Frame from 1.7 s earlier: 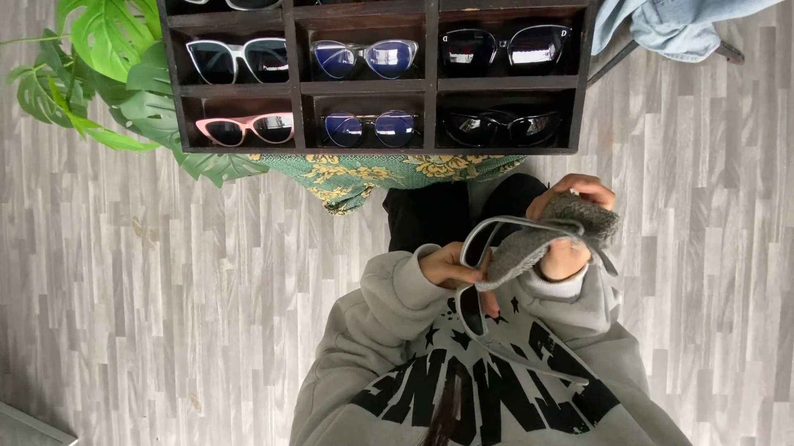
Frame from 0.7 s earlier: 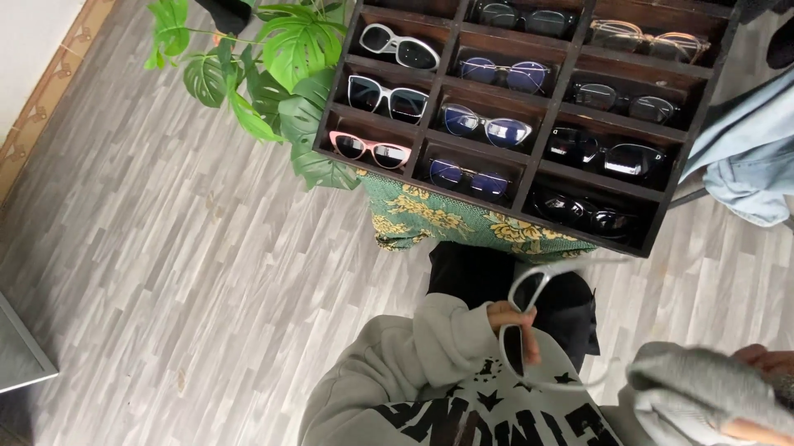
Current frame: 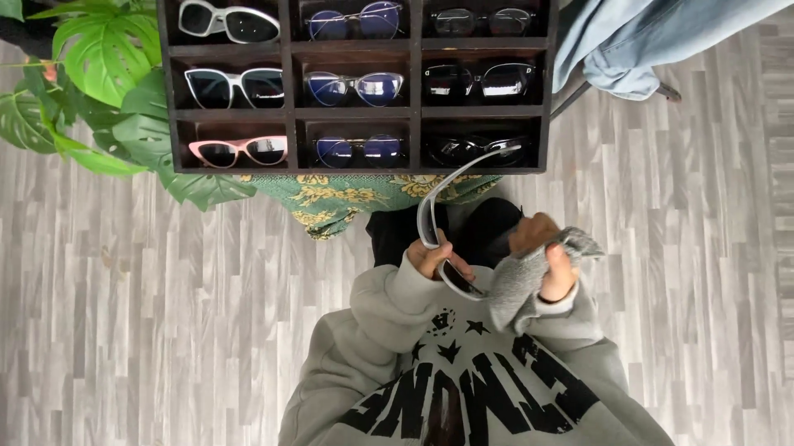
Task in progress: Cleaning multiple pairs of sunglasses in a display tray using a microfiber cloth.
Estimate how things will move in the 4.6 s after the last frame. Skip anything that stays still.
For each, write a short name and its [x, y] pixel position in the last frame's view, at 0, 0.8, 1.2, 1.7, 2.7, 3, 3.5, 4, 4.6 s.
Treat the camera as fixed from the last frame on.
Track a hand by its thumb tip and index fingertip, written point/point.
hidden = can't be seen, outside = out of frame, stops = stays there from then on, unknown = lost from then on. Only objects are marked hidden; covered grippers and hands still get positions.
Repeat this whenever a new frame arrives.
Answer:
silver wraparound sunglasses: [440, 254] [412, 237] [423, 247] [255, 116] outside outside outside outside outside
grey microfiber cloth: [536, 273] [450, 268] [480, 259] [496, 250] [512, 261] [511, 262] stops
left hand: [450, 244]/[447, 257] [430, 246]/[417, 251] [426, 258]/[411, 264] [258, 126]/[250, 114] outside outside outside outside [171, 25]/outside
right hand: [548, 250]/[529, 262] [438, 267]/[430, 232] [478, 248]/[488, 198] [486, 249]/[482, 217] [507, 271]/[511, 249] [503, 268]/[511, 246] [500, 263]/[507, 247] [499, 263]/[505, 245] [497, 262]/[499, 245]

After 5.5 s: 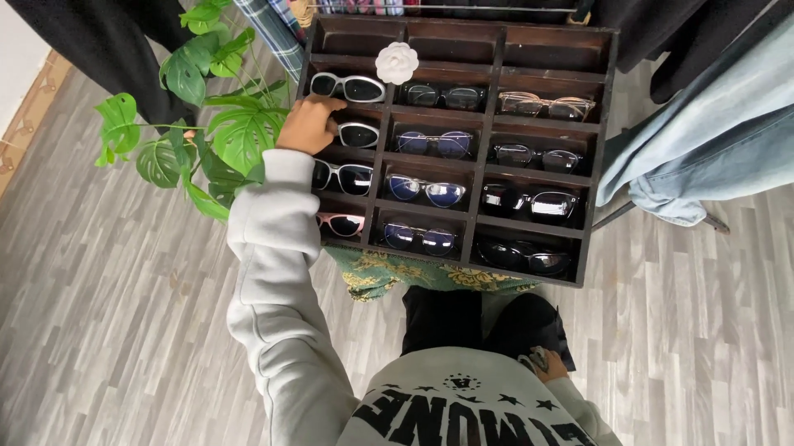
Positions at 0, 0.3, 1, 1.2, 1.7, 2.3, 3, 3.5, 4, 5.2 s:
grey microfiber cloth: [536, 361] [545, 364] [557, 354] [562, 350] [560, 351] [516, 373] [484, 366] [496, 333] [475, 325] [468, 322]
black-framed glasses: [444, 97] [452, 100] [446, 70] [476, 188] [511, 346] [492, 354] [440, 345] [405, 312] [439, 354] [444, 351]
left hand: [329, 122]/[349, 104] [435, 100]/[442, 86] [445, 83]/[437, 81] [469, 195]/[484, 193] [507, 348]/[508, 351] [487, 365]/[483, 363] [437, 350]/[436, 352] [404, 318]/[398, 328] [442, 350]/[437, 363] [438, 354]/[437, 365]
right hand: [527, 362]/[532, 344] [533, 363]/[537, 346] [541, 353]/[552, 347] [562, 342]/[563, 337] [542, 339]/[554, 329] [499, 361]/[497, 337] [508, 362]/[496, 348] [504, 340]/[514, 349] [456, 362]/[461, 354] [451, 396]/[447, 349]

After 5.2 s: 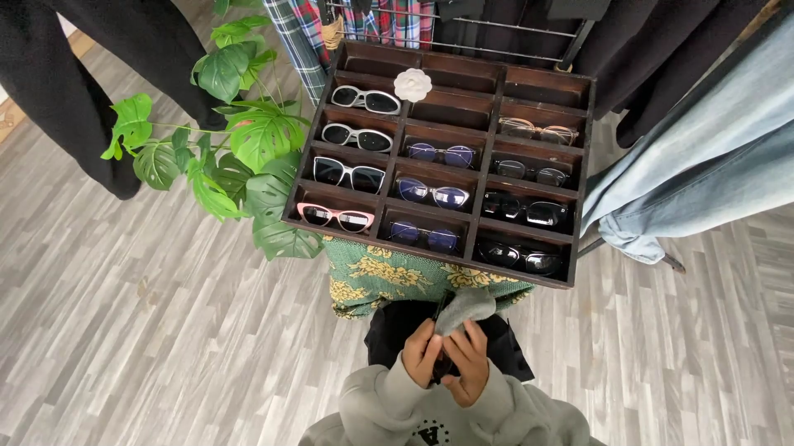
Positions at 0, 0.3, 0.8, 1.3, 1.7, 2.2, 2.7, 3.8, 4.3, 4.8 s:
grey microfiber cloth: [465, 310] [456, 305] [479, 312] [456, 336] [475, 338] [475, 347] [470, 334] [462, 325] [445, 318] [455, 335]
black-framed glasses: [442, 337] [453, 344] [442, 309] [436, 313] [413, 318] [452, 339] [458, 329] [412, 310] [422, 328] [405, 324]
left hand: [438, 337]/[435, 351] [440, 337]/[452, 354] [403, 305]/[436, 310] [393, 320]/[430, 324] [390, 315]/[413, 326] [441, 331]/[449, 348] [448, 319]/[454, 335] [424, 303]/[428, 310] [435, 328]/[434, 332] [416, 315]/[431, 323]
right hand: [448, 379]/[444, 338] [485, 328]/[478, 307] [460, 362]/[460, 347] [446, 370]/[443, 355] [507, 336]/[488, 332] [477, 331]/[462, 315] [478, 324]/[470, 309] [445, 344]/[446, 337] [448, 332]/[451, 318] [452, 364]/[454, 357]

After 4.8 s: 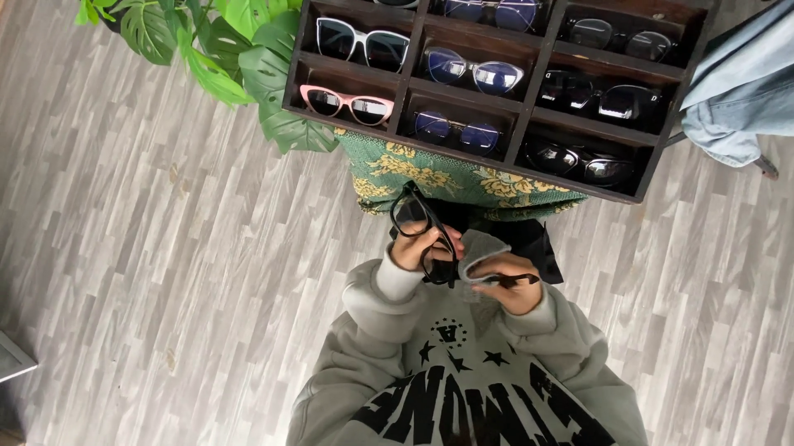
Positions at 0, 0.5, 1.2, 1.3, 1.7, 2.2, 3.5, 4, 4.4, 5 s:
grey microfiber cloth: [481, 254] [519, 288] [490, 239] [495, 248] [606, 303] [459, 288] [512, 266] [499, 277] [510, 271] [539, 290]
black-framed glasses: [426, 238] [441, 281] [461, 308] [462, 304] [452, 282] [443, 290] [441, 252] [470, 256] [487, 256] outside
left hand: [438, 229]/[455, 238] [448, 283]/[470, 309] [476, 315]/[481, 337] [480, 312]/[484, 333] [471, 288]/[474, 310] [456, 296]/[460, 297] [458, 245]/[477, 242] [489, 253]/[487, 238] [503, 249]/[496, 237] outside
right hand: [474, 284]/[478, 277] [547, 292]/[553, 275] [499, 269]/[488, 258] [501, 259]/[495, 255] [667, 349]/[678, 332] [418, 279]/[402, 269] [496, 278]/[506, 264] [497, 271]/[505, 250] [509, 258]/[526, 226] [541, 273]/[530, 263]

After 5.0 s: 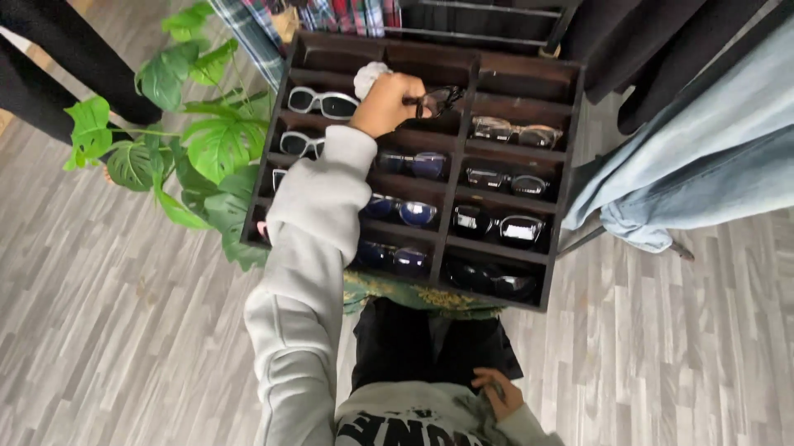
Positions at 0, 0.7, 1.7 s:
black-framed glasses: [428, 100] [422, 120] [430, 113]
left hand: [434, 115]/[410, 109] [410, 105]/[413, 104] [419, 115]/[421, 102]

